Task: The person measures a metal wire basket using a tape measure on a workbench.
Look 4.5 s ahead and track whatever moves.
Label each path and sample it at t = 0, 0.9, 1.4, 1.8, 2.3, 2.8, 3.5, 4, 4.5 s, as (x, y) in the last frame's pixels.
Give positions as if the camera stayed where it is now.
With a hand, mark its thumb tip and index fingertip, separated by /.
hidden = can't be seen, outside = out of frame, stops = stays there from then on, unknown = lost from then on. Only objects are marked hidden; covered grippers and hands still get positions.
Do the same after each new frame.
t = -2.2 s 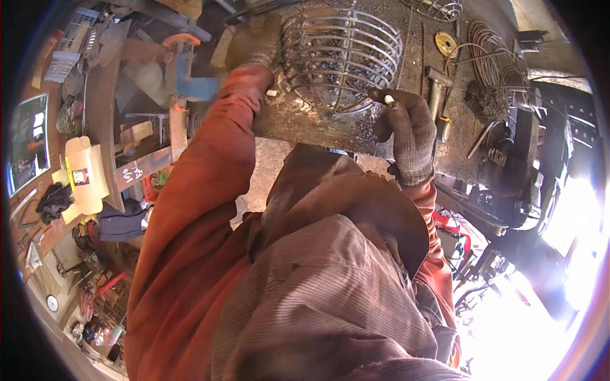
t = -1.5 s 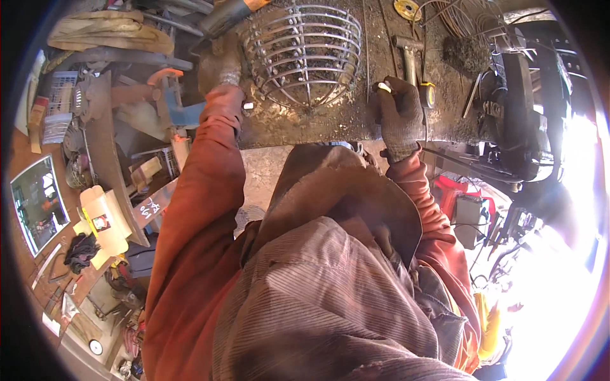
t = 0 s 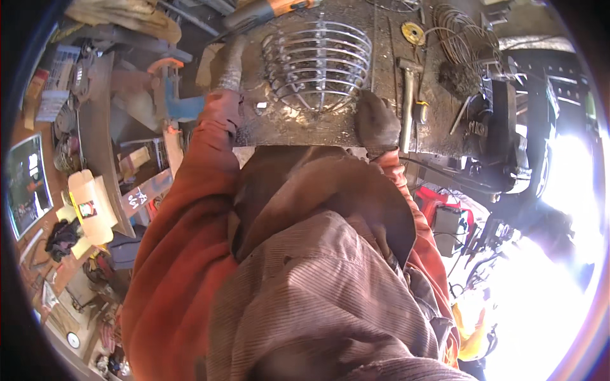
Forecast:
left hand: (242, 42)/(236, 50) (272, 101)/(261, 71) (260, 96)/(247, 68) (266, 103)/(254, 73) stops
right hand: (364, 104)/(364, 93) (368, 108)/(375, 94) (362, 104)/(368, 91) (367, 105)/(371, 94) (372, 102)/(379, 92) stops

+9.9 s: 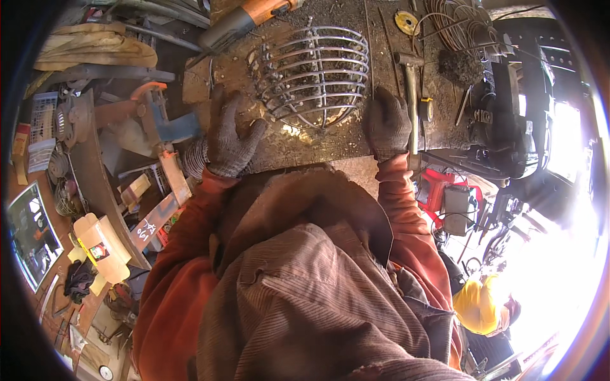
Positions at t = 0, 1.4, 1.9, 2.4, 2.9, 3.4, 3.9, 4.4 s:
yellow and black tape measure: (426, 109) hidden (397, 139) (382, 179) (494, 106) (475, 23) outside (461, 40)
left hand: (260, 121)/(240, 93) (257, 118)/(235, 96) (376, 155)/(376, 132) (369, 173)/(369, 163) (236, 121)/(238, 116) (266, 99)/(262, 95) (281, 105)/(275, 106) (271, 104)/(265, 108)
right hand: (376, 102)/(379, 90) (411, 112)/(424, 100) (409, 148)/(407, 126) (372, 181)/(373, 160) (492, 83)/(476, 60) (481, 12)/(490, 9) outside (469, 36)/(477, 30)

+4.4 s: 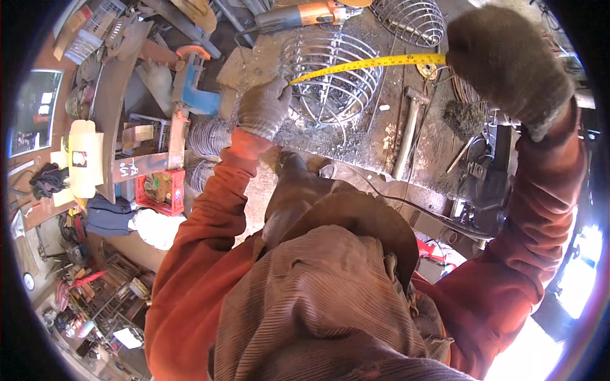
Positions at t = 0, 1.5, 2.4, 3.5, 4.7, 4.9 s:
yellow and black tape measure: (450, 59) (403, 125) (392, 122) (386, 123) (419, 123) (427, 117)
left hand: (284, 90)/(277, 93) (307, 80)/(288, 62) (312, 82)/(292, 62) (327, 93)/(298, 90) (241, 83)/(241, 76) (248, 84)/(246, 78)
right hand: (456, 55)/(464, 51) (390, 132)/(389, 129) (374, 128)/(373, 127) (386, 138)/(384, 128) (416, 129)/(419, 122) (422, 118)/(428, 113)

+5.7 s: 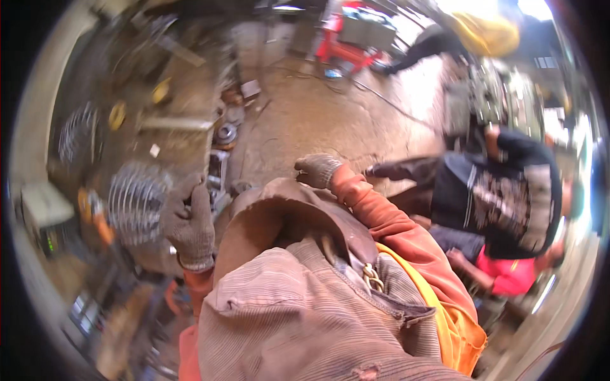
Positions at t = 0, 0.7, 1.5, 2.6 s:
left hand: (202, 191)/(198, 180) (390, 120)/(387, 115) (419, 63)/(414, 63) (486, 74)/(481, 71)
right hand: (300, 178)/(298, 169) (371, 150)/(371, 148) (426, 119)/(425, 124) (481, 87)/(479, 87)

